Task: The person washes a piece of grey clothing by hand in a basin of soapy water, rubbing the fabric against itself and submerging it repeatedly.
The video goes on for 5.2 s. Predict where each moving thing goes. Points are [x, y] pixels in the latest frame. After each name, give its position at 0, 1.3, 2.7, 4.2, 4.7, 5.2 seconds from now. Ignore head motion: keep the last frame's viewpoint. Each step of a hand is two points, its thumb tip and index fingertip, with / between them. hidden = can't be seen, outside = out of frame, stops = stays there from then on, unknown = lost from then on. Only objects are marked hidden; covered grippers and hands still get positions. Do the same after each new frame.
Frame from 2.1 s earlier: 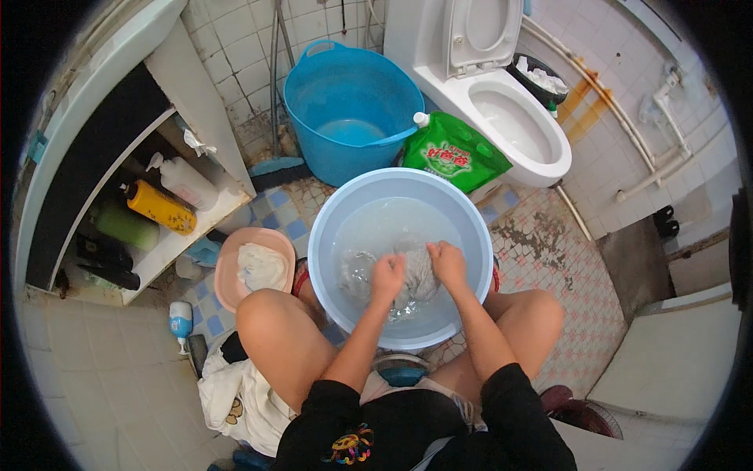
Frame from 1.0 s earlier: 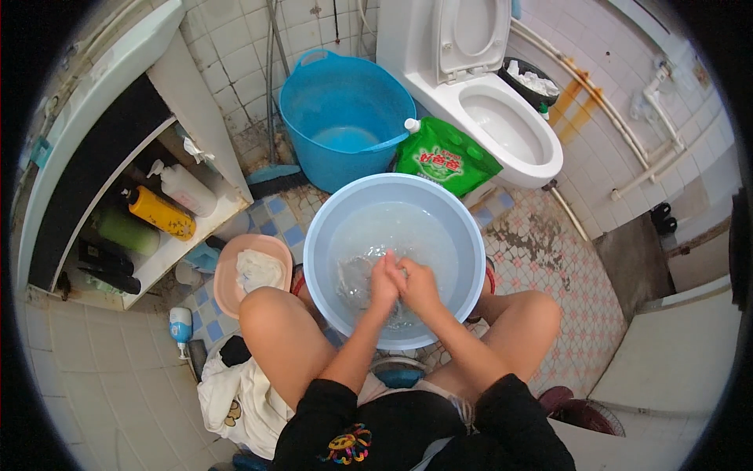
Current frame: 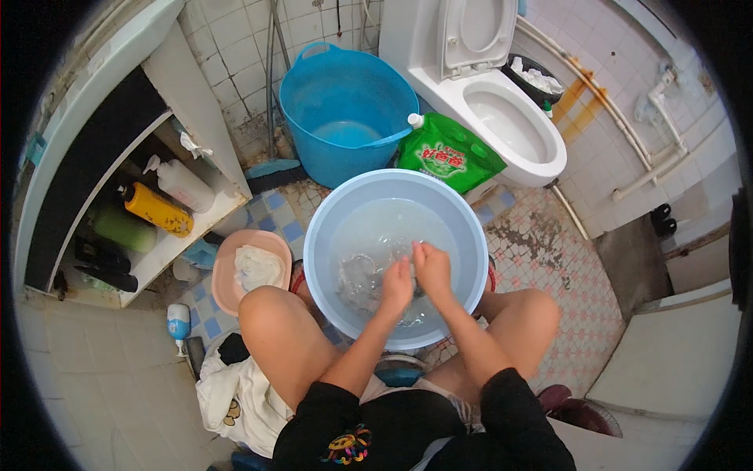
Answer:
grey garment: [381, 283] [383, 283] [390, 282] [380, 286] [378, 284] [398, 280]
left hand: [401, 257]/[410, 265] [395, 253]/[406, 258] [406, 259]/[413, 272] [390, 252]/[400, 265] [394, 256]/[401, 264] [390, 247]/[393, 259]

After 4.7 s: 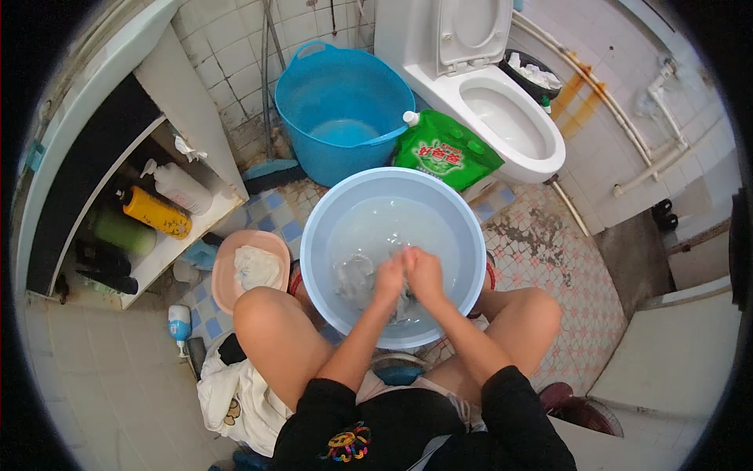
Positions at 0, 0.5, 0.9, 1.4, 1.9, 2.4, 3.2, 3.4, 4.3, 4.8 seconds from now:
grey garment: [379, 283] [398, 279] [388, 284] [404, 280] [397, 277] [392, 265] [404, 260] [404, 254] [390, 277] [388, 278]
left hand: [395, 255]/[403, 263] [391, 246]/[394, 258] [392, 252]/[399, 264] [413, 261]/[417, 259] [381, 247]/[387, 244] [359, 242]/[355, 240] [365, 244]/[358, 221] [353, 239]/[343, 213] [371, 245]/[377, 245] [398, 255]/[406, 268]
right hand: [405, 253]/[408, 263] [417, 243]/[416, 252] [402, 255]/[409, 265] [446, 228]/[433, 246] [413, 265]/[406, 250] [450, 234]/[448, 233] [468, 236]/[462, 234] [484, 215]/[478, 207] [399, 267]/[398, 253] [408, 256]/[416, 257]

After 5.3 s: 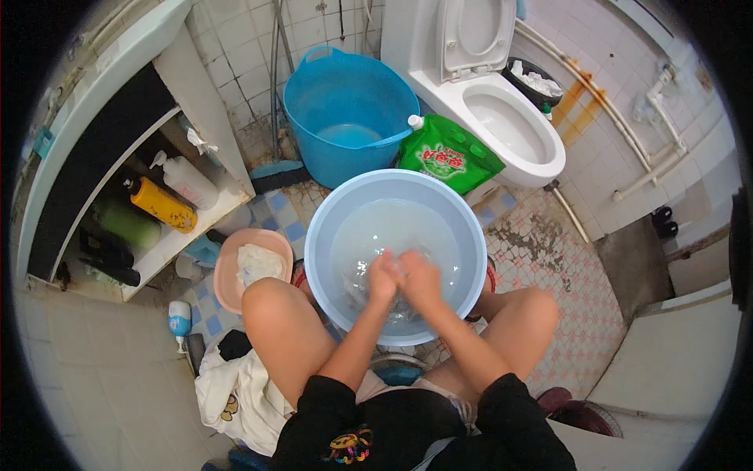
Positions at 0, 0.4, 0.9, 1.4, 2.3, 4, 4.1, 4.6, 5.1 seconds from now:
grey garment: [391, 285] [405, 274] [387, 282] [409, 278] [406, 276] [408, 284] [411, 283] [417, 279] [400, 282]
left hand: [399, 253]/[406, 263] [397, 249]/[397, 237] [406, 261]/[409, 251] [417, 265]/[424, 259] [397, 261]/[404, 258] [400, 279]/[400, 268] [399, 276]/[397, 260] [404, 263]/[398, 266] [414, 260]/[417, 265]
right hand: [408, 260]/[416, 254] [426, 245]/[422, 238] [414, 261]/[409, 245] [444, 239]/[435, 236] [426, 245]/[427, 247] [420, 276]/[417, 267] [429, 270]/[423, 264] [451, 271]/[451, 262] [427, 251]/[430, 235]

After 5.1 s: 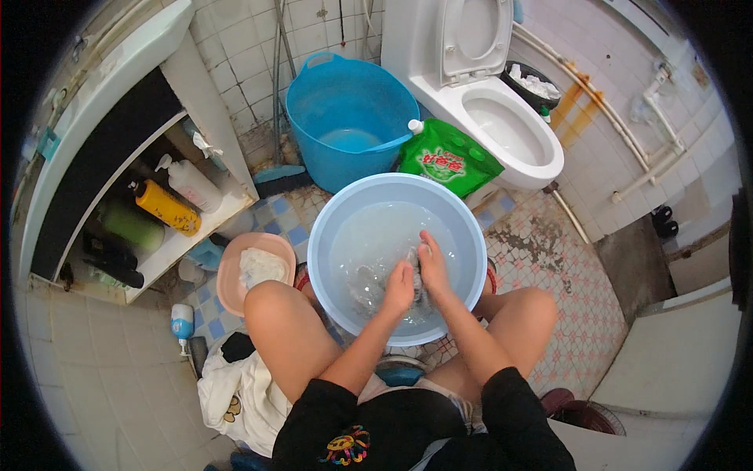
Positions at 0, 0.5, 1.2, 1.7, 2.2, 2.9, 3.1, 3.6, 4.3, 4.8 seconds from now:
grey garment: [391, 285] [378, 287] [391, 291] [390, 288] [387, 290] [384, 292] [398, 284] [391, 285] [388, 284] [405, 278]
left hand: [404, 262]/[408, 267] [400, 262]/[407, 259] [379, 251]/[385, 259] [402, 260]/[404, 270] [382, 256]/[391, 268] [373, 260]/[382, 268] [389, 260]/[392, 266] [384, 261]/[380, 259] [382, 257]/[379, 254] [395, 255]/[393, 252]
right hand: [416, 253]/[418, 237] [413, 254]/[412, 243] [392, 266]/[397, 262] [409, 254]/[413, 256] [399, 261]/[404, 261] [394, 264]/[398, 265] [411, 253]/[415, 255] [391, 273]/[397, 263] [399, 263]/[401, 253] [427, 239]/[420, 242]

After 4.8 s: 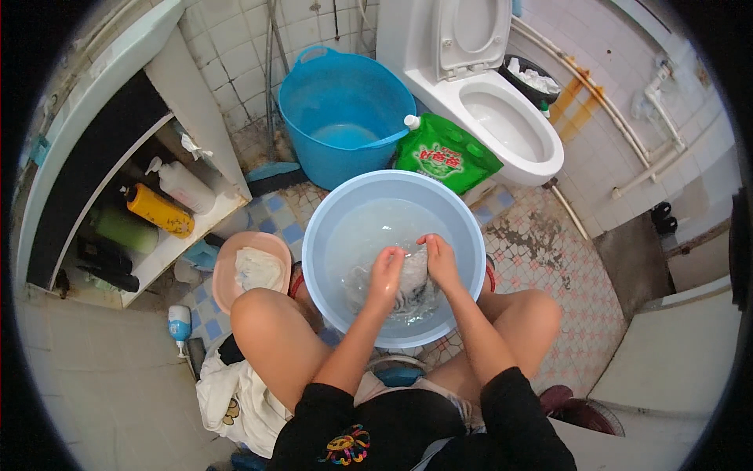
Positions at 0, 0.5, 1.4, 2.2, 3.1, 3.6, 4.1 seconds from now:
grey garment: [405, 278] [394, 277] [395, 281] [391, 293] [391, 285] [394, 287] [385, 290]
left hand: [395, 254]/[393, 251] [364, 244]/[365, 235] [370, 248]/[371, 243] [392, 260]/[388, 249] [399, 259]/[403, 266] [387, 261]/[392, 266] [397, 261]/[401, 267]
right hand: [428, 238]/[421, 241] [412, 260]/[409, 255] [408, 253]/[409, 254] [394, 265]/[399, 268] [407, 250]/[414, 254] [400, 256]/[406, 260] [406, 256]/[412, 258]

